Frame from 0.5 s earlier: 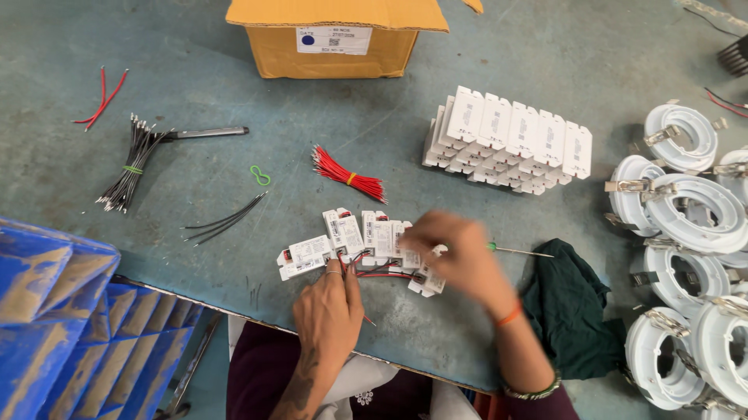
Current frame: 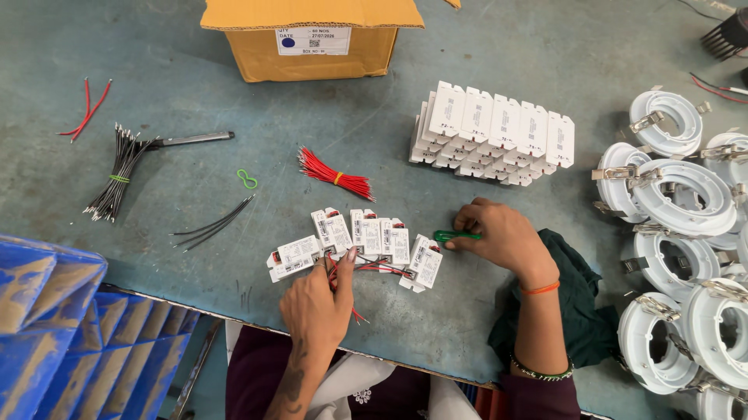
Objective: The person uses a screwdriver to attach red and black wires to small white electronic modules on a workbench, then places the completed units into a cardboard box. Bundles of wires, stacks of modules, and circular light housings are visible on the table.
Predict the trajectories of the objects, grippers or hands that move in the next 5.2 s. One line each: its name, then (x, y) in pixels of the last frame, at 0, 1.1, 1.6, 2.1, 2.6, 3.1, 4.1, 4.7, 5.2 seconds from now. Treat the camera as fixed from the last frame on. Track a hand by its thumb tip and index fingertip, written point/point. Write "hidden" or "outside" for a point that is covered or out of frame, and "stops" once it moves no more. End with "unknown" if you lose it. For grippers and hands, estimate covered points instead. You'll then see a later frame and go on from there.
bunch of white modules with red and black wires: (356, 245) (364, 245) (350, 255) outside outside outside stops
row of five white unwired modules: (503, 125) (503, 125) (503, 125) (503, 125) (503, 125) (503, 125) (496, 124) (385, 267) (381, 264)
green-handled screwdriver: (477, 238) (465, 236) (450, 228) (453, 226) (453, 231) (454, 237) (461, 239) stops
left hand: (351, 257)/(338, 277) (348, 254)/(350, 262) (335, 224)/(338, 251) outside outside (468, 72)/(444, 72) (466, 74)/(429, 114) (337, 248)/(309, 276) (347, 257)/(318, 289)
right hand: (449, 246)/(462, 231) (440, 241)/(460, 230) (428, 224)/(455, 222) (423, 212)/(452, 214) (424, 210)/(452, 213) (419, 216)/(451, 216) (548, 117)/(547, 127) (442, 256)/(452, 242) (438, 237)/(454, 244)

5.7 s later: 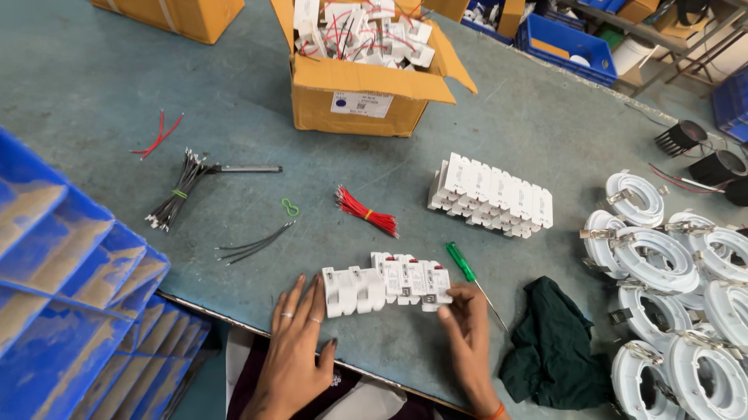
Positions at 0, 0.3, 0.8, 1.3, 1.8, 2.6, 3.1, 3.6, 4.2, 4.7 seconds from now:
left hand: (333, 342)/(318, 279) (330, 341)/(311, 282) (382, 315)/(367, 271) (372, 304)/(365, 261) (366, 302)/(344, 239) (342, 301)/(338, 246) (380, 324)/(383, 265) (376, 320)/(378, 267) (376, 319)/(376, 266) (377, 327)/(378, 264)
right hand: (445, 306)/(449, 292) (446, 303)/(453, 282) (391, 294)/(396, 253) (391, 308)/(392, 267) (402, 309)/(410, 257) (421, 330)/(426, 267) (394, 328)/(402, 269) (391, 325)/(402, 271) (390, 330)/(399, 274) (394, 327)/(406, 267)

